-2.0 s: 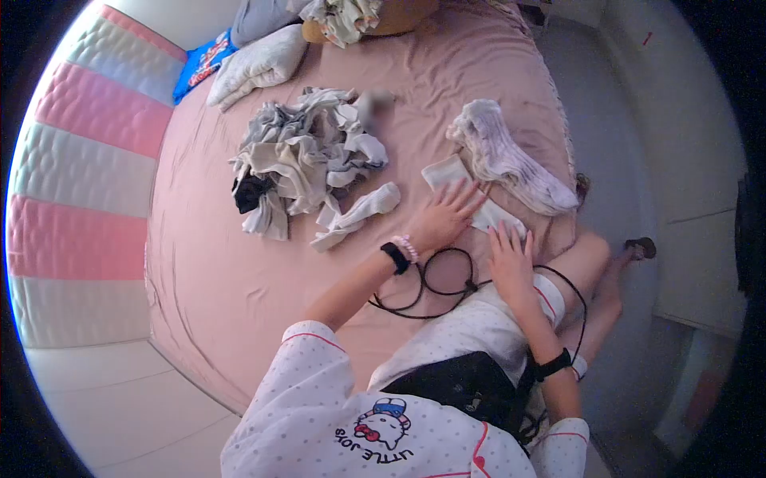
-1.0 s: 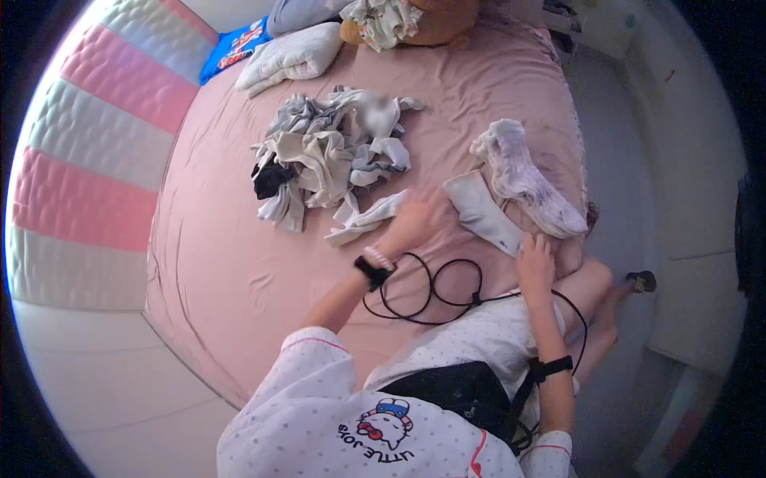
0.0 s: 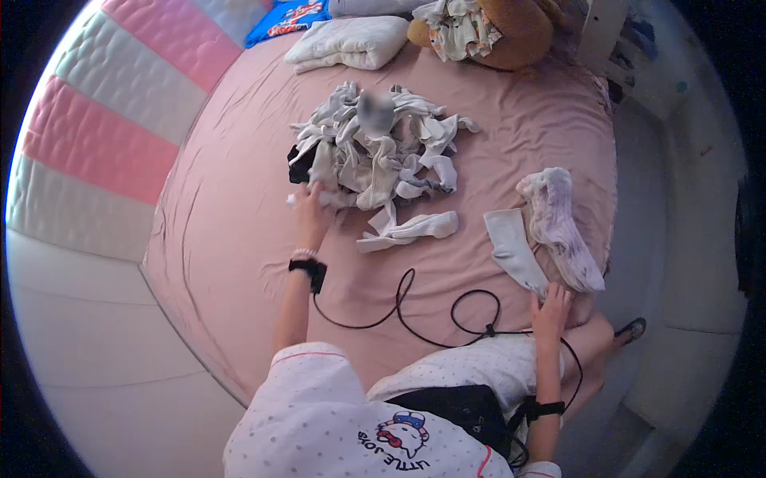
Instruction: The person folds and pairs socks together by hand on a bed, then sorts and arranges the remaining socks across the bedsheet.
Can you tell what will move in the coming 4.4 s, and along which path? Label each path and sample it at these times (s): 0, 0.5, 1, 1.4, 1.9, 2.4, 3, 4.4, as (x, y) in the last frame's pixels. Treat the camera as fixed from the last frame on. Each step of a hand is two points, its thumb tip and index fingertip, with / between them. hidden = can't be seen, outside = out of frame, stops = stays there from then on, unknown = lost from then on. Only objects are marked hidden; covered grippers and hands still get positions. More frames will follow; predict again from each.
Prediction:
white crew sock with small logo: hidden hidden hidden hidden hidden hidden (278, 205) (529, 265)
black sock: (300, 166) (282, 218) (292, 191) (292, 191) (292, 191) hidden hidden hidden
bunch of white and grey socks: (361, 167) (358, 170) (359, 194) (325, 215) (338, 214) (300, 215) (317, 234) (317, 234)
left hand: (325, 205)/(324, 187) (337, 167)/(320, 138) (344, 190)/(344, 157) (278, 259)/(254, 239) (337, 188)/(335, 152) (249, 226)/(242, 209) (279, 225)/(275, 219) (526, 183)/(530, 182)
right hand: (535, 293)/(550, 285) (537, 291)/(549, 285) (537, 293)/(550, 287) (539, 291)/(549, 286) (541, 291)/(550, 289) (541, 289)/(550, 287) (542, 291)/(549, 288) (516, 341)/(507, 312)

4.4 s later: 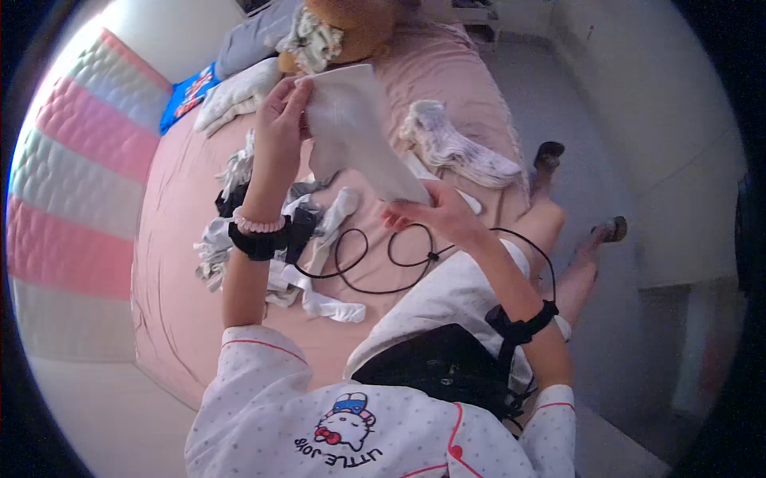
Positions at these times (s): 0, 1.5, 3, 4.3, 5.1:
white crew sock with small logo: (357, 134) (433, 189) (427, 187) (425, 191) (431, 194)
left hand: (306, 82)/(320, 85) (401, 163)/(400, 144) (388, 152)/(383, 156) (401, 173)/(382, 145) (411, 184)/(392, 146)
right hand: (398, 204)/(388, 195) (470, 199)/(477, 186) (475, 191)/(479, 192) (465, 198)/(483, 197) (470, 202)/(480, 195)

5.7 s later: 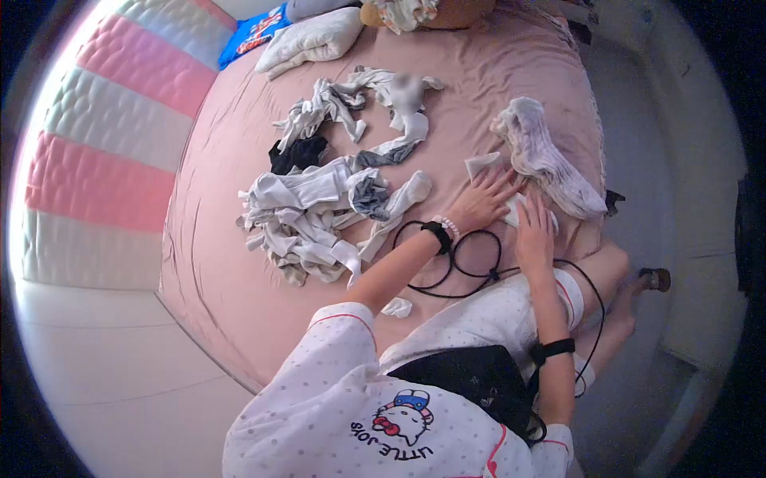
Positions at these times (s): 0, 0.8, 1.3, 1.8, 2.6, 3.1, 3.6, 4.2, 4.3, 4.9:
short white sock: hidden (344, 165) (319, 128) (283, 163) stops
small bunch of grey-heeled white socks: hidden hidden hidden (303, 243) (294, 246) (272, 294) stops
left hand: (510, 210)/(522, 178) (354, 161)/(345, 152) (294, 122)/(295, 121) (275, 192)/(245, 183) (297, 242)/(263, 226) (273, 300)/(262, 290) (280, 316)/(270, 307) (273, 310)/(268, 307) (274, 310)/(264, 304) (276, 317)/(265, 309)
right hand: (524, 224)/(530, 196) (524, 229)/(535, 209) (528, 229)/(535, 216) (526, 235)/(532, 222) (524, 241)/(529, 223) (519, 241)/(527, 223) (517, 246)/(522, 226) (339, 201)/(328, 172) (329, 205)/(313, 170) (287, 288)/(266, 265)

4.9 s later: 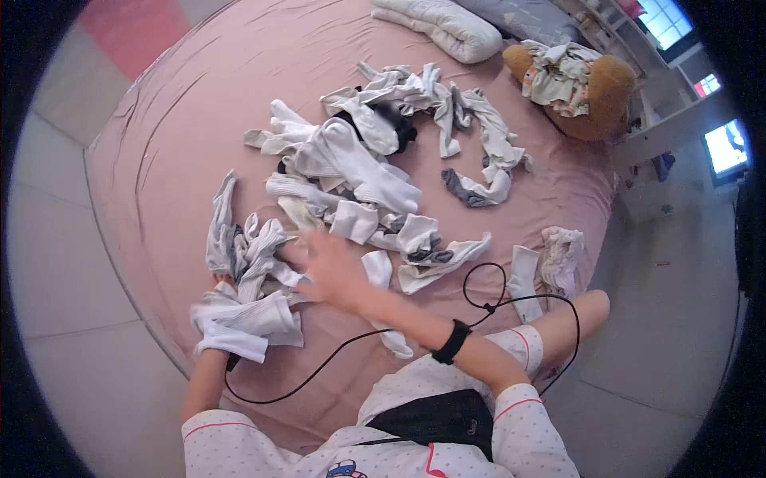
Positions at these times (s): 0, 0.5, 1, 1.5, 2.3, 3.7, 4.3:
white crew sock with small logo: hidden hidden hidden hidden hidden (439, 91) (459, 88)
short white sock: (369, 123) (369, 123) (369, 123) (332, 150) (318, 154) hidden hidden
bunch of black socks: (399, 127) (399, 127) (399, 127) (367, 166) stops
bunch of white and grey socks: (347, 167) (283, 210) (254, 257) stops
left hand: (244, 286)/(231, 269) (241, 280)/(228, 263) (244, 277)/(233, 261) (245, 278)/(236, 263) (247, 279)/(238, 265) (385, 300)/(383, 304) (446, 108)/(442, 106)
right hand: (306, 278)/(295, 235) (303, 269)/(297, 231) (349, 238)/(344, 199) (332, 244)/(317, 241) (307, 299)/(306, 295) (545, 377)/(549, 364) (548, 367)/(551, 353)

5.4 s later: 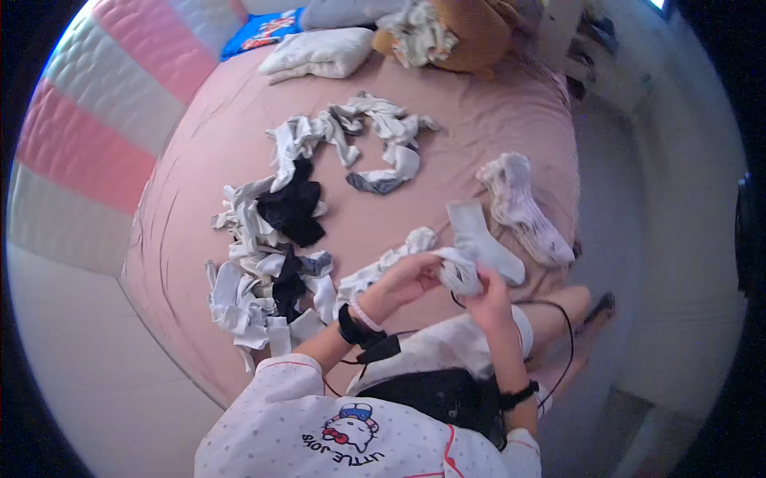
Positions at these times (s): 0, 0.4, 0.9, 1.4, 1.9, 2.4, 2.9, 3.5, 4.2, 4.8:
white crew sock with small logo: (458, 271) (479, 276) (463, 273) (469, 276) (468, 277) (464, 274) (466, 278) (467, 289) (490, 297) (480, 275)
left hand: (437, 253)/(448, 253) (467, 280)/(473, 271) (452, 272)/(454, 265) (457, 268)/(459, 260) (458, 269)/(456, 260) (461, 259)/(464, 254) (459, 259)/(456, 253) (451, 281)/(463, 274) (456, 270)/(493, 273) (430, 245)/(480, 252)
right hand: (479, 264)/(467, 254) (495, 258)/(481, 256) (453, 285)/(453, 280) (470, 275)/(466, 264) (468, 274)/(466, 265) (464, 269)/(457, 272) (464, 279)/(459, 272) (469, 273)/(459, 274) (483, 287)/(465, 280) (468, 281)/(456, 277)

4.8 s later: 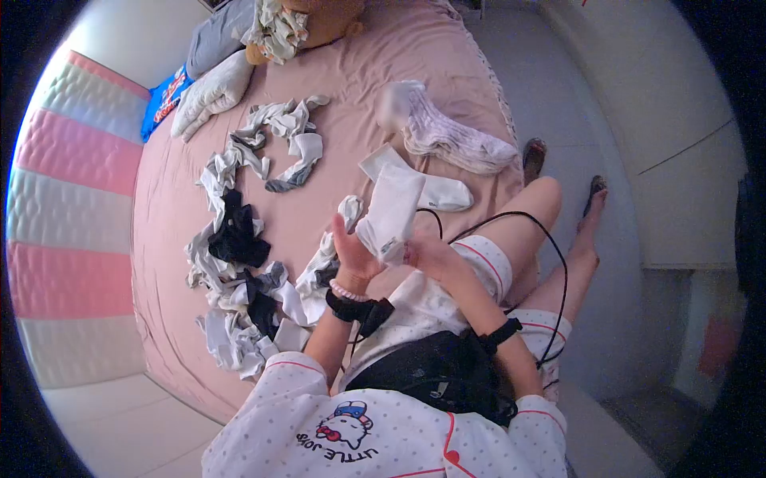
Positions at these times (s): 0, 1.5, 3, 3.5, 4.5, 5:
white crew sock with small logo: (390, 215) (406, 196) (414, 182) (402, 180) stops
left hand: (329, 210)/(384, 192) (337, 173)/(347, 179) (371, 165)/(373, 137) (389, 182)/(372, 143) (227, 167)/(229, 164) (206, 158)/(204, 151)
right hand: (396, 227)/(385, 228) (469, 196)/(471, 195) (465, 189)/(468, 173) (441, 200)/(433, 171) (439, 196)/(445, 173) (428, 193)/(429, 173)

